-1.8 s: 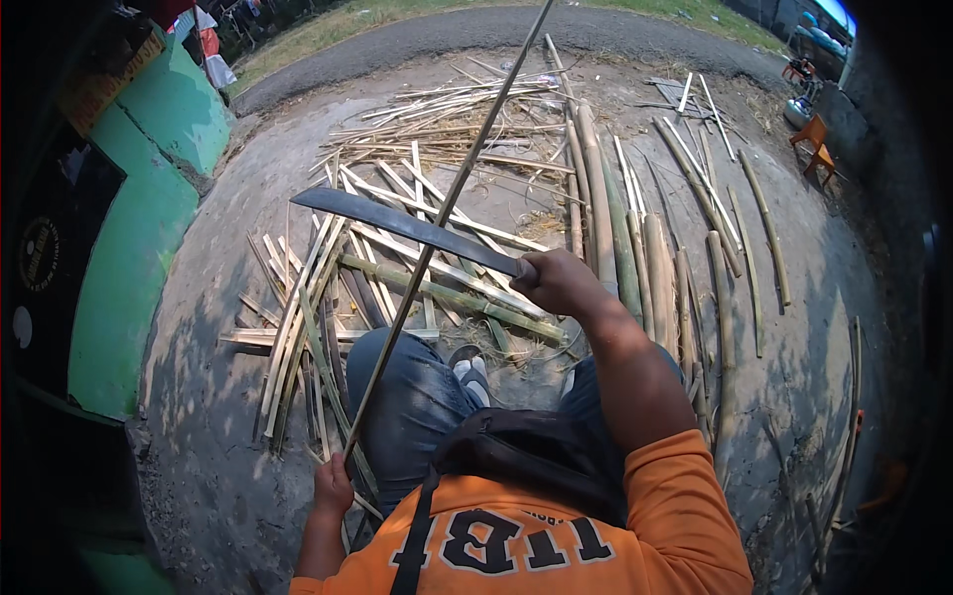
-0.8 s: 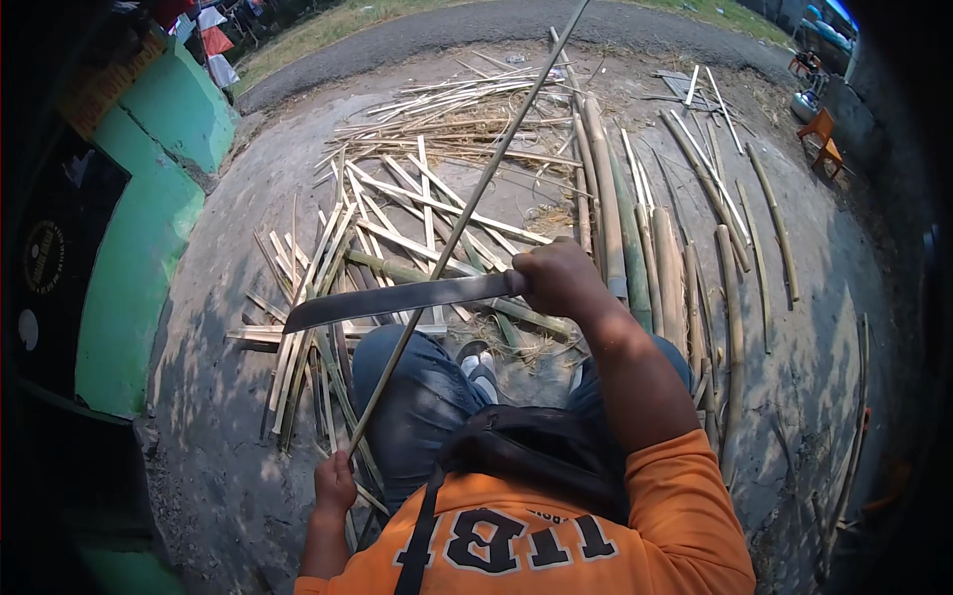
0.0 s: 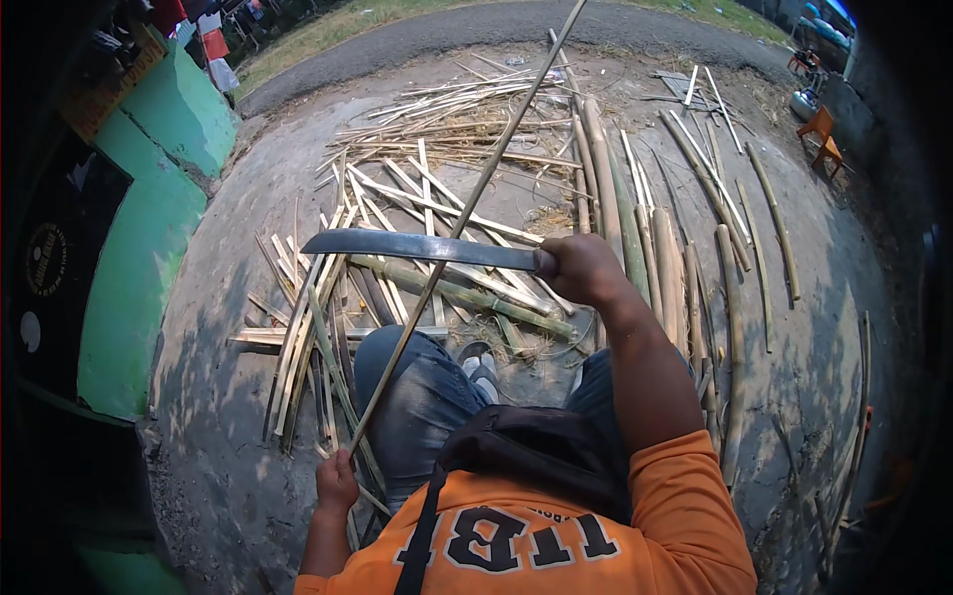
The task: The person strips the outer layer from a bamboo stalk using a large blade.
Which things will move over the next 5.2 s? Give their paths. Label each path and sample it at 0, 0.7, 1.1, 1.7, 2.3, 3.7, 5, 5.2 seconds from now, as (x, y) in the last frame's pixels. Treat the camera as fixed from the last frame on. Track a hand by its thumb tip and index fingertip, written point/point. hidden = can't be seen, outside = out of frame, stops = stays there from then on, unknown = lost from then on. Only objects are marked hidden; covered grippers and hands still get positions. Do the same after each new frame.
machete: (439, 248) (413, 305) (439, 223) (430, 255) (411, 314) (438, 227) (427, 266) (426, 247)
long thin bamboo strip: (463, 219) (452, 216) (451, 215) (449, 218) (448, 219) (451, 213) (439, 220) (435, 219)
right hand: (544, 261)/(551, 261) (526, 291)/(526, 286) (539, 266)/(542, 262) (538, 261)/(545, 260) (526, 298)/(528, 293) (539, 260)/(544, 261) (538, 270)/(543, 268) (532, 274)/(536, 270)

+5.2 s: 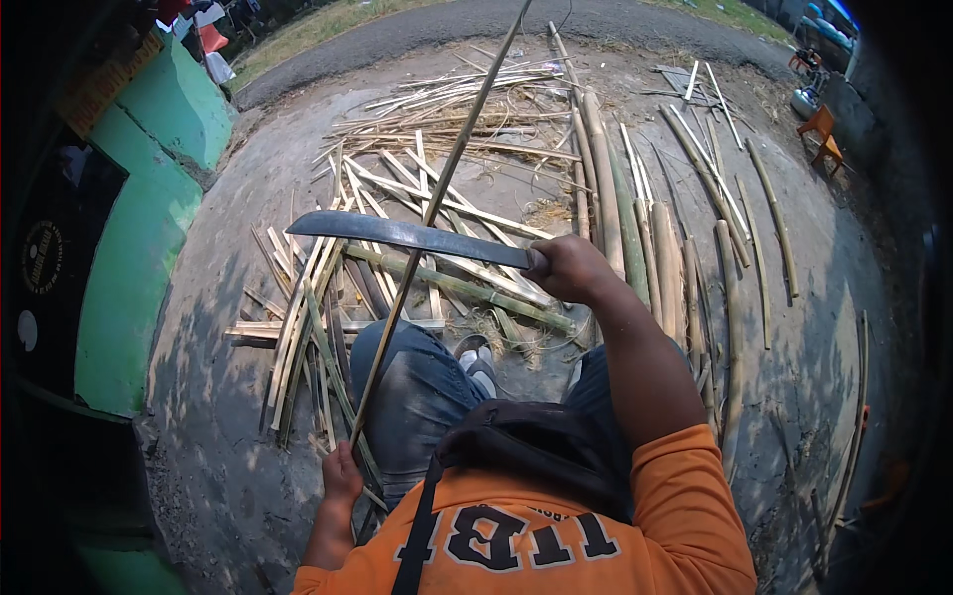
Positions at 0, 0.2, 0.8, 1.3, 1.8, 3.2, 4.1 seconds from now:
machete: (424, 238) (414, 259) (424, 243) (432, 220) (414, 286) (418, 244) (432, 222)

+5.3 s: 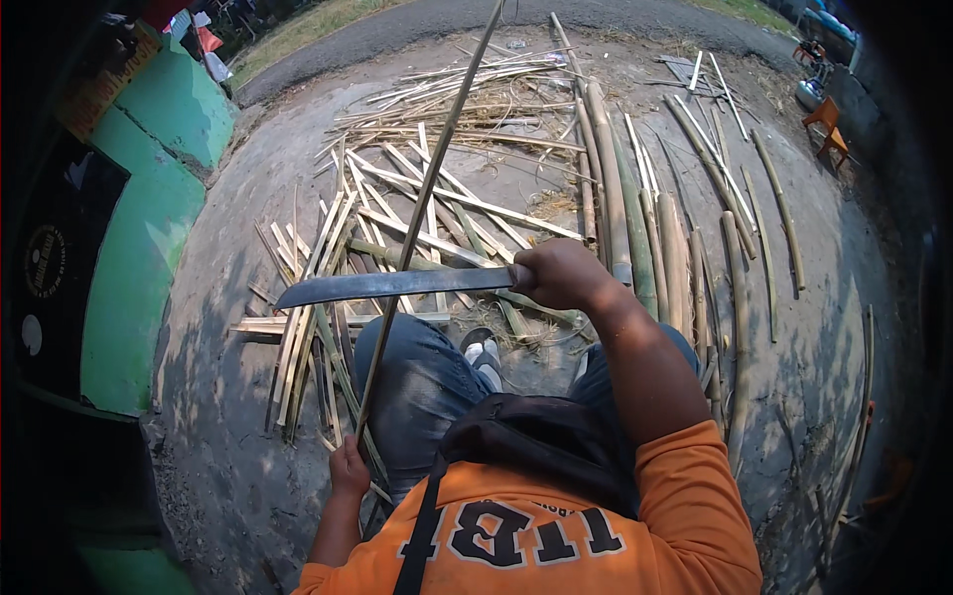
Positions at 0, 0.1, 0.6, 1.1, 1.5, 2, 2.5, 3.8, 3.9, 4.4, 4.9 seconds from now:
machete: (411, 283) (416, 276) (406, 248) (413, 256) (411, 255) (408, 285) (413, 264) (469, 175) (446, 196) (459, 182) (425, 246)
long thin bamboo strip: (423, 202) (425, 203) (412, 202) (416, 205) (416, 205) (424, 210) (442, 217) (459, 184) (458, 185) (465, 194) (473, 207)
right hand: (522, 279)/(525, 274) (527, 274)/(531, 268) (513, 279)/(519, 274) (521, 274)/(526, 264) (523, 275)/(526, 270) (519, 272)/(519, 269) (526, 269)/(528, 267) (544, 250)/(555, 243) (531, 264)/(541, 255) (546, 241)/(554, 243) (528, 267)/(536, 262)

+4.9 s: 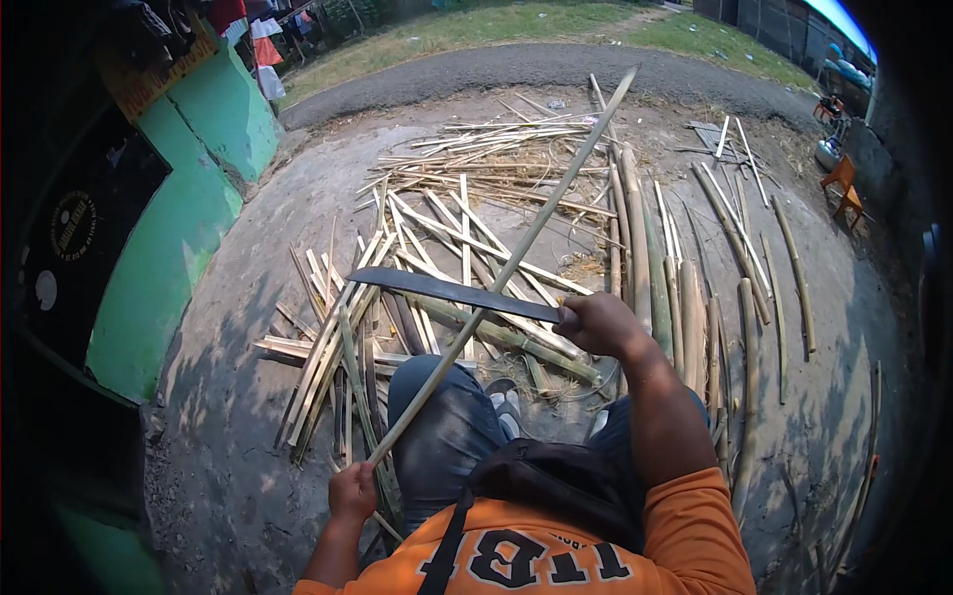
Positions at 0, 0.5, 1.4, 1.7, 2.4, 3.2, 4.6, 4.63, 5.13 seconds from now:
machete: (468, 295) (451, 349) (469, 295) (474, 259) (504, 232) (466, 272) (459, 279) (452, 291) (470, 281)
long thin bamboo strip: (512, 263) (515, 263) (509, 242) (503, 241) (498, 242) (481, 242) (469, 244) stops
right hand: (561, 324)/(568, 320) (544, 351)/(558, 337) (568, 300)/(579, 304) (567, 304)/(573, 305) (575, 303)/(580, 299) (559, 317)/(562, 316) (548, 318)/(553, 317) (547, 324)/(551, 322) (568, 309)/(571, 309)

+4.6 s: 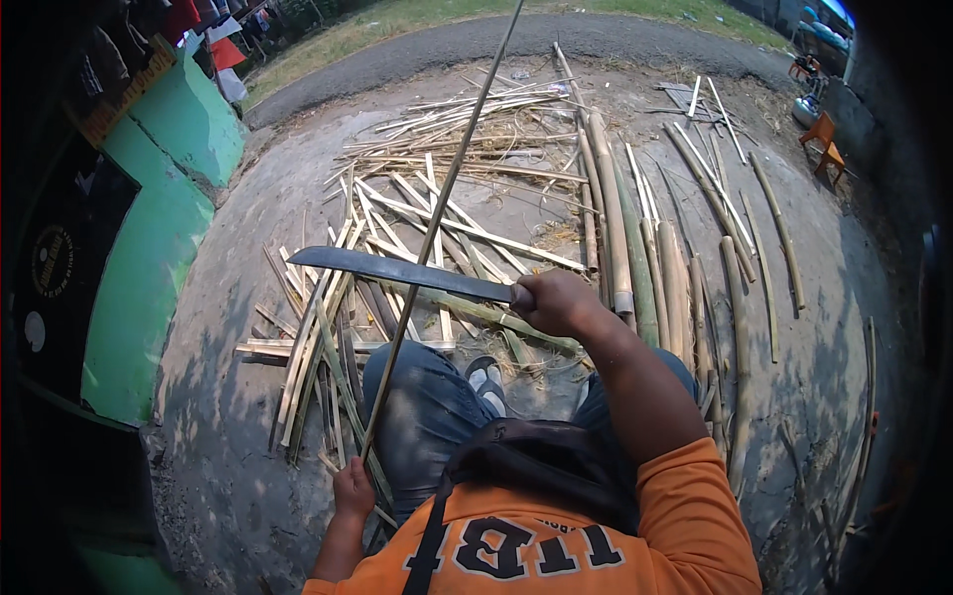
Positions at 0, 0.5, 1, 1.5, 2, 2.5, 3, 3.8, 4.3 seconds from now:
machete: (417, 274) (434, 262) (429, 281) (449, 225) (430, 286) (424, 288) (426, 275) (428, 255) (458, 222)
right hand: (518, 299)/(523, 296) (539, 280)/(543, 280) (534, 283)/(541, 282) (541, 275)/(547, 276) (535, 289)/(542, 289) (531, 294)/(534, 288) (534, 296)/(536, 291) (526, 290)/(530, 288) (548, 270)/(553, 271)

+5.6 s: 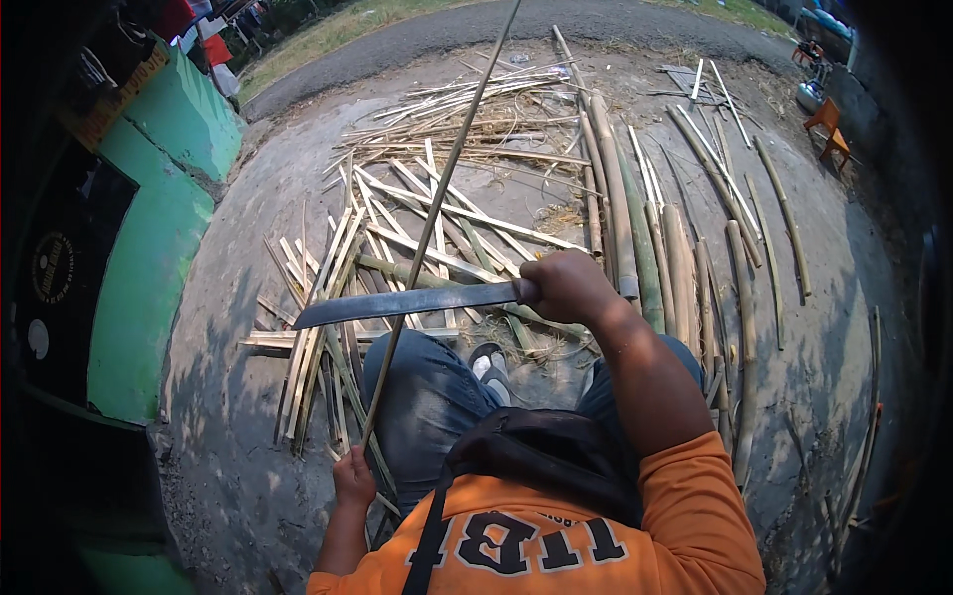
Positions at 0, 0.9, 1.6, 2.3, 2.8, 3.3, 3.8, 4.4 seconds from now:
machete: (423, 300) (429, 255) (422, 283) (416, 300) (417, 275) (416, 291) (414, 293) (416, 273)

